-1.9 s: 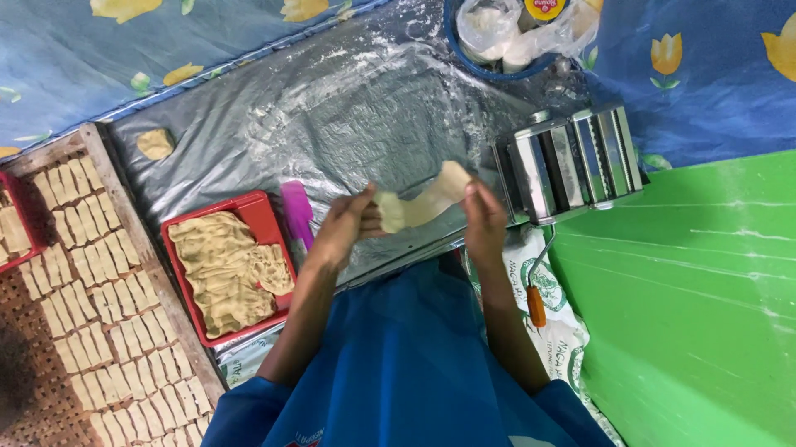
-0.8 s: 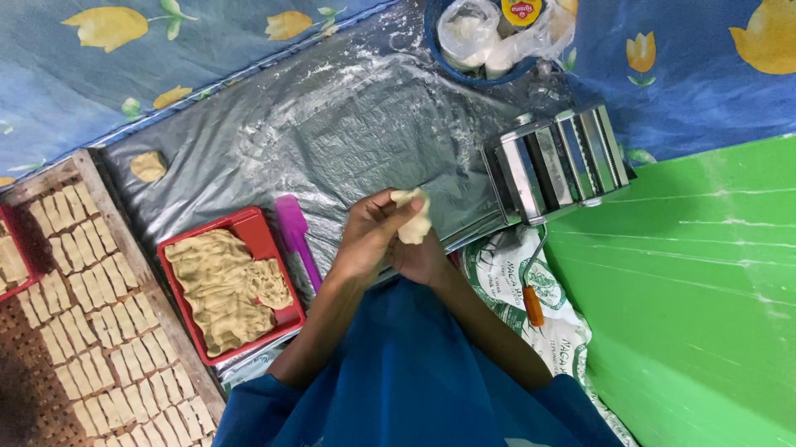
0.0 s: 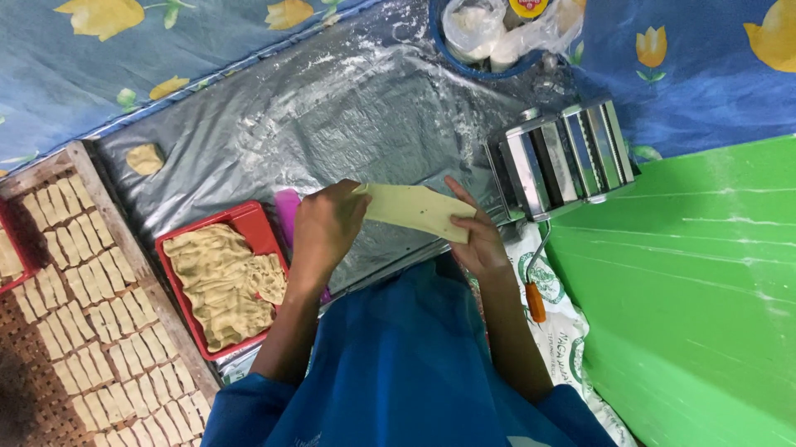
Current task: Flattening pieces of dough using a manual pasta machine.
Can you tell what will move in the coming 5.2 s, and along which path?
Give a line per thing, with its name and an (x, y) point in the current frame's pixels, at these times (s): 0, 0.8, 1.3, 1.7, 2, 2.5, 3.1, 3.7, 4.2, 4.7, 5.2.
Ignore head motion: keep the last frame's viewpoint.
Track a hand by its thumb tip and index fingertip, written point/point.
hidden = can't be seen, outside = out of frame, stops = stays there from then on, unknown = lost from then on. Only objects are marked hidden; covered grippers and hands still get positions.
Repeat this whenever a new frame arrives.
pale dough piece: (414, 209) (419, 190) (423, 204) (431, 210) (413, 207) (423, 210) (421, 203) (427, 210) (434, 211) (434, 215) (430, 209)
left hand: (368, 197)/(363, 189) (416, 198)/(417, 205) (421, 207)/(425, 195) (417, 207)/(425, 195) (392, 205)/(396, 201) (396, 197)/(418, 201) (408, 203)/(419, 198) (424, 204)/(432, 203) (422, 204)/(432, 199) (427, 210)/(433, 201) (423, 205)/(422, 195)
right hand: (453, 218)/(446, 178) (450, 188)/(428, 160) (472, 184)/(445, 166) (458, 190)/(421, 191) (447, 199)/(436, 184) (442, 198)/(430, 186) (437, 199)/(449, 173) (450, 204)/(438, 194) (455, 212)/(449, 200) (454, 215)/(445, 201) (445, 212)/(441, 199)

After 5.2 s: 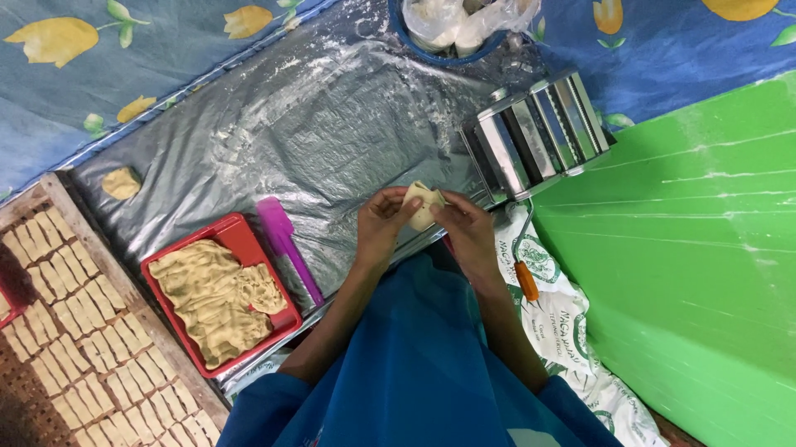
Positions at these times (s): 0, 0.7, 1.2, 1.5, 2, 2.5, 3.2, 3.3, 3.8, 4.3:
pale dough piece: (423, 205) (455, 213) (483, 218) (501, 211) (517, 208) (520, 172) (498, 147) (487, 151) (487, 157) (487, 164)
pasta machine crank with orange handle: (526, 281) (526, 281) (526, 281) (526, 281) (526, 281) (526, 281) (526, 281) (526, 281) (526, 281) (488, 279)
left hand: (415, 202)/(414, 192) (443, 214)/(447, 208) (478, 221)/(478, 211) (489, 215)/(489, 206) (507, 204)/(507, 197) (480, 190)/(475, 175) (493, 160)/(514, 130) (483, 157)/(503, 133) (483, 157)/(491, 150) (497, 156)/(497, 155)
right hand: (438, 206)/(433, 194) (475, 200)/(458, 199) (509, 199)/(497, 210) (510, 202)/(508, 198) (520, 214)/(520, 197) (521, 173)/(524, 161) (506, 163)/(528, 128) (499, 161)/(516, 141) (499, 165)/(507, 153) (469, 277)/(476, 272)

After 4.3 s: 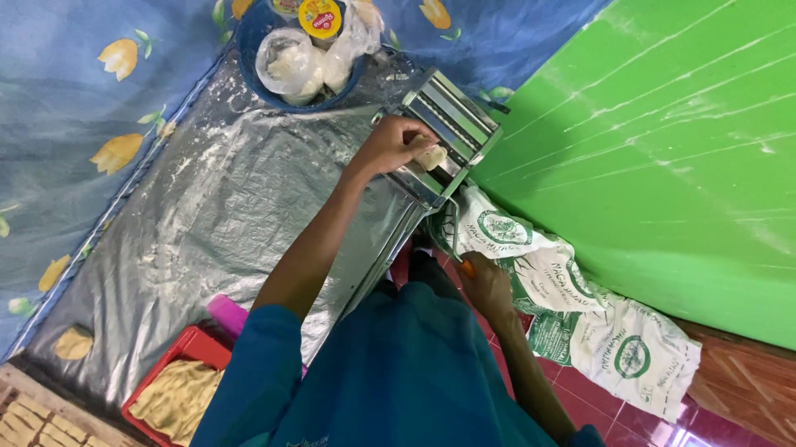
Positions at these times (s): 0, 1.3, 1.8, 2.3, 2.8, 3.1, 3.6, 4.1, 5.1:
pale dough piece: (429, 155) (420, 152) (415, 152) (415, 152) (402, 159) (392, 169) (387, 175) (395, 171) (404, 169)
pasta machine crank with orange handle: (469, 268) (518, 199) (442, 237) (492, 247) (480, 203) (447, 239) (510, 205) (478, 195) (518, 166)
left hand: (434, 145)/(435, 142) (419, 143)/(427, 138) (377, 166)/(388, 164) (390, 171)/(389, 167) (372, 170)/(377, 169) (364, 170)/(379, 167) (355, 190)/(369, 180) (366, 185)/(380, 174) (365, 191)/(382, 177)
right hand: (461, 266)/(466, 258) (497, 192)/(514, 202) (436, 243)/(438, 242) (476, 246)/(482, 250) (468, 204)/(480, 211) (436, 243)/(444, 241) (492, 205)/(501, 213) (466, 197)/(477, 206) (505, 169)/(515, 175)

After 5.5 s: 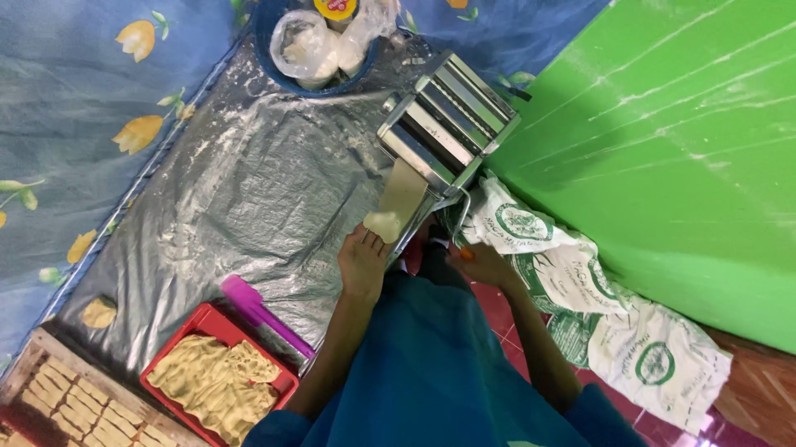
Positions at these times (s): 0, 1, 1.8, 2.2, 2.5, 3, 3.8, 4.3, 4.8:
pale dough piece: (397, 202) (415, 198) (373, 207) (328, 193) (314, 193) (277, 197) (281, 183) (277, 182) (281, 188)
pasta machine crank with orange handle: (468, 255) (510, 255) (510, 255) (510, 255) hidden hidden hidden hidden hidden
left hand: (357, 230)/(376, 217) (378, 223)/(390, 214) (325, 235)/(337, 231) (273, 238)/(284, 232) (262, 240)/(272, 236) (237, 242)/(247, 241) (241, 233)/(230, 235) (261, 205)/(251, 202) (312, 162)/(287, 143)
right hand: (451, 258)/(467, 261) (442, 198)/(426, 199) (415, 180)/(399, 175) (352, 168)/(341, 146) (334, 152)/(322, 133) (283, 163)/(275, 145) (312, 163)/(289, 142) (323, 158)/(303, 142) (315, 163)/(298, 140)

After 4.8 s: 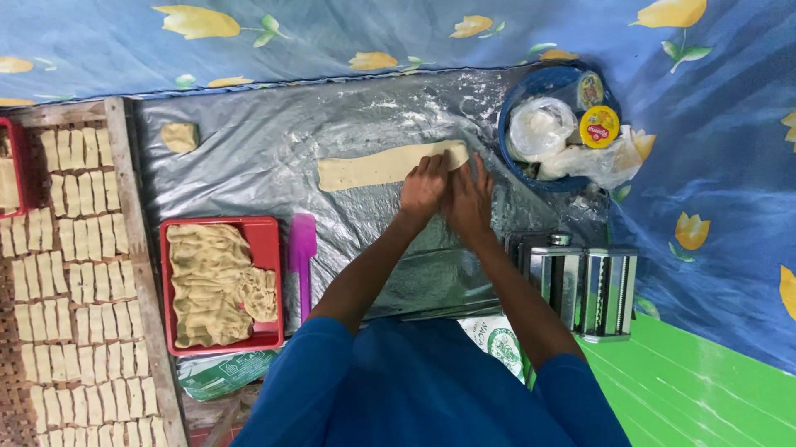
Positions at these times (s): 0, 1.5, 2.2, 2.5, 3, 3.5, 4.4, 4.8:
pale dough piece: (392, 165) (400, 165) (398, 164) (399, 164) (395, 167) (394, 172) (367, 173) (388, 168)
left hand: (441, 181)/(443, 153) (468, 139)/(457, 146) (472, 147)/(472, 142) (445, 155)/(451, 145) (396, 200)/(397, 187) (371, 200)/(371, 186) (422, 154)/(427, 153) (433, 159)/(440, 148)
right hand: (442, 186)/(453, 161) (458, 183)/(454, 181) (473, 160)/(468, 161) (475, 163)/(474, 160) (470, 151)/(472, 155) (460, 167)/(469, 161) (424, 188)/(424, 170) (462, 162)/(467, 159)

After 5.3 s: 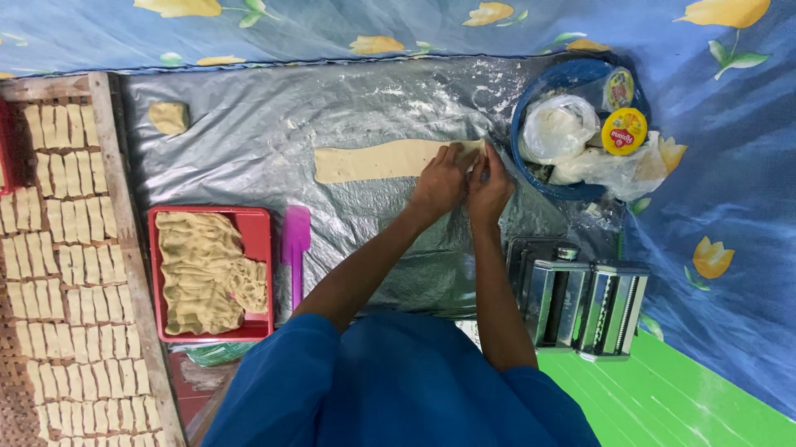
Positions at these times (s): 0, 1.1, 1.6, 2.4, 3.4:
left hand: (468, 176)/(474, 148) (449, 187)/(437, 146) (411, 181)/(379, 145) (365, 223)/(367, 220) (393, 205)/(347, 179)
right hand: (483, 156)/(489, 141) (450, 166)/(471, 139) (431, 170)/(450, 139) (469, 162)/(470, 152) (396, 252)/(392, 213)

